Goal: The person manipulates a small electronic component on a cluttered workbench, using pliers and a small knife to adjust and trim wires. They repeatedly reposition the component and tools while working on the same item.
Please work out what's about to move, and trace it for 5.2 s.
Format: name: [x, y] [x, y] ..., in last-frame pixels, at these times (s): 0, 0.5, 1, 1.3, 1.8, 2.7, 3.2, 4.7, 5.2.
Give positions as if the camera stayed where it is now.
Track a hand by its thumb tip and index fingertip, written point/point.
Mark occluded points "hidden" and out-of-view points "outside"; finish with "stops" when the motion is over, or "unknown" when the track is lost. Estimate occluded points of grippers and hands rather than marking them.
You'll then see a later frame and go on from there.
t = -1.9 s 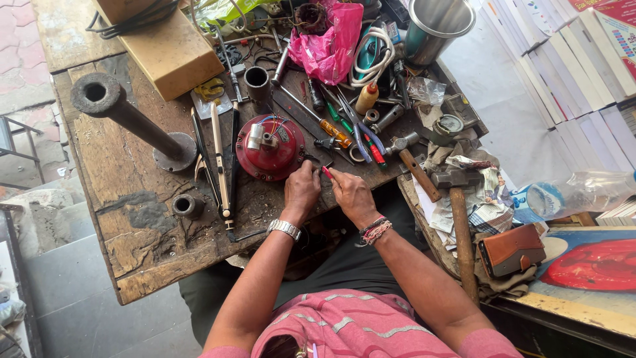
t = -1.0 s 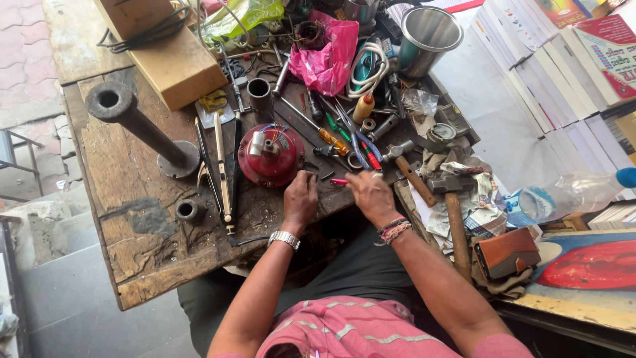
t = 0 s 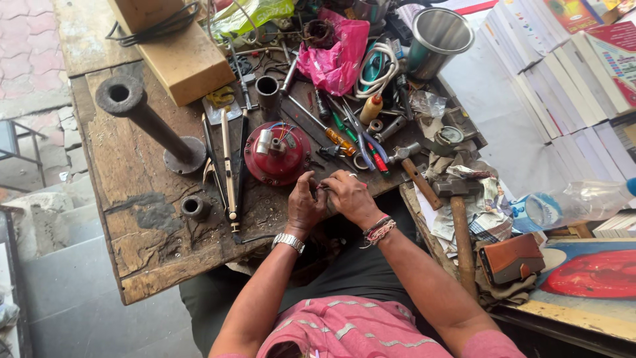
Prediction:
blue-handled pliers: [364, 139] [364, 139] [363, 135] [363, 132] [391, 131] [346, 197] [347, 191] [343, 197] [344, 191]
short black cable with stripped wire ends: [321, 186] [330, 183] [356, 204] [357, 204] [348, 195] [321, 174] [334, 192] [327, 190] [329, 184]
left hand: [326, 178]/[314, 160] [334, 180]/[331, 174] [349, 211]/[352, 199] [349, 212]/[353, 200] [347, 199]/[351, 188] [320, 174]/[318, 173] [331, 181]/[328, 177] [330, 188]/[329, 190] [330, 185]/[332, 184]
right hand: [324, 184]/[320, 176] [334, 167]/[332, 165] [356, 155]/[368, 137] [357, 154]/[369, 139] [407, 131]/[390, 137] [350, 231]/[345, 217] [343, 212]/[350, 194] [339, 217]/[345, 220] [337, 212]/[348, 197]

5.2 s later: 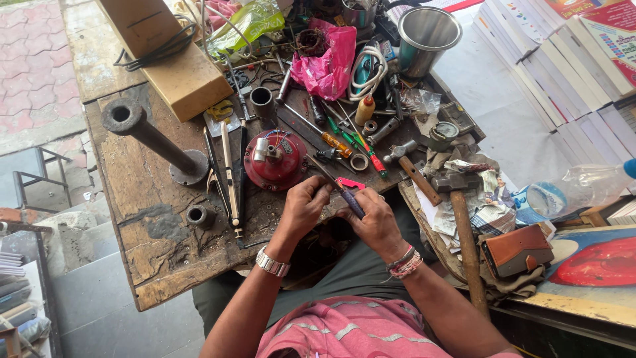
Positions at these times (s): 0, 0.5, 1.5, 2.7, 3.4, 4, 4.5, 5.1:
blue-handled pliers: [344, 192] [342, 191] [344, 188] [339, 190] [363, 147] stops
short black cable with stripped wire ends: [329, 186] [328, 186] [313, 175] [320, 178] [306, 185] [322, 185] [323, 188] [327, 193]
left hand: [329, 187]/[332, 186] [328, 185]/[330, 187] [316, 172]/[316, 172] [324, 180]/[323, 181] [312, 172]/[316, 174] [325, 188]/[326, 194] [321, 192]/[319, 187] [324, 195]/[322, 196]
right hand: [338, 213]/[348, 198] [341, 210]/[347, 196] [340, 204]/[335, 201] [334, 209]/[345, 203] [354, 164]/[372, 153] [325, 188]/[322, 177] [330, 191]/[333, 188] [331, 194]/[335, 191]

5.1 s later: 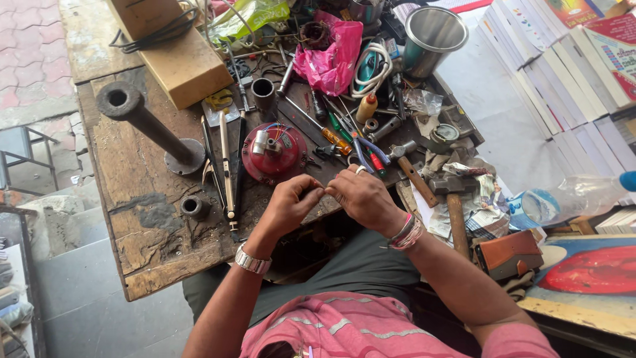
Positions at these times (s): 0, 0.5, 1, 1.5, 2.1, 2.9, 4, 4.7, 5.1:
short black cable with stripped wire ends: [324, 190] [312, 194] [319, 202] [361, 237] [348, 229] [322, 190] [316, 206] [306, 201] [315, 193]
crumpled newspaper sheet: [481, 209] [481, 209] [477, 201] [492, 199] [523, 245] [496, 246] stops
left hand: [321, 192]/[319, 192] [317, 199]/[314, 196] [324, 206]/[319, 205] [364, 244]/[359, 237] [351, 236]/[347, 230] [319, 196]/[322, 200] [315, 210]/[315, 216] [307, 203]/[305, 206] [313, 196]/[314, 201]
right hand: [329, 191]/[333, 188] [433, 174]/[443, 164] [480, 169]/[481, 163] [528, 177]/[522, 171] [595, 229]/[600, 233] [338, 198]/[334, 172] [324, 213]/[324, 206] [420, 173]/[415, 164] [404, 209]/[403, 189]

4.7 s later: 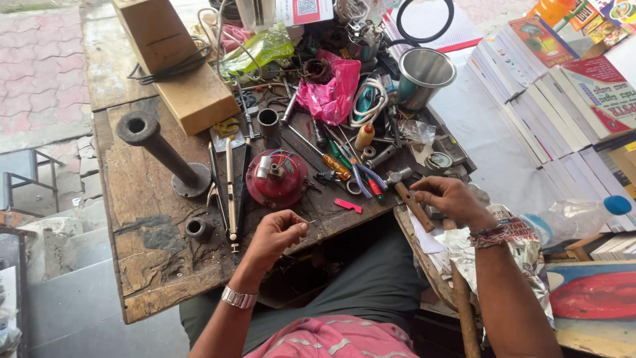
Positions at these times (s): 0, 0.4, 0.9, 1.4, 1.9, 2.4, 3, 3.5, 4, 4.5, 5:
short black cable with stripped wire ends: [306, 224] [315, 216] [332, 231] [325, 216] [324, 211] stops
left hand: [306, 226]/[305, 229] [313, 219]/[313, 223] [331, 235]/[331, 239] [315, 221]/[318, 207] [313, 218]/[317, 204] [316, 214]/[316, 204] [319, 216]/[320, 207] [319, 217]/[319, 212] [318, 211]/[319, 219] [321, 215]/[322, 222] [323, 214]/[319, 214]
right hand: [416, 198]/[412, 189] [402, 232]/[400, 212] [342, 227]/[329, 218] [333, 225]/[331, 224] [326, 213]/[324, 221] [329, 213]/[331, 221] [331, 215]/[334, 219] [329, 216]/[332, 212] [331, 214]/[327, 195] [332, 216]/[326, 207] [329, 213]/[329, 209]

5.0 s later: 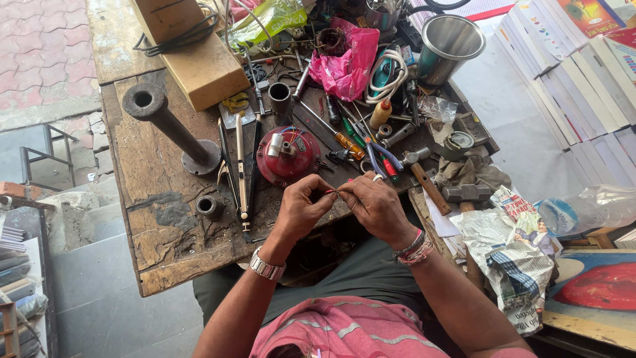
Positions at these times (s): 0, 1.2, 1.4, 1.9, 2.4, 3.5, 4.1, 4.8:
short black cable with stripped wire ends: [334, 191] [339, 191] [341, 188] [340, 196] [342, 196] [344, 196] [399, 167] [347, 181]
left hand: [335, 195]/[331, 194] [339, 195]/[337, 195] [340, 192]/[339, 190] [337, 198]/[338, 206] [337, 202]/[331, 198] [344, 201]/[338, 198] [331, 258]/[331, 254] [275, 85]/[253, 58]
right hand: [342, 195]/[341, 190] [351, 188]/[345, 187] [350, 186]/[345, 186] [355, 193]/[343, 184] [350, 198]/[348, 190] [350, 192]/[346, 191] [411, 157]/[406, 159] [345, 183]/[341, 189]

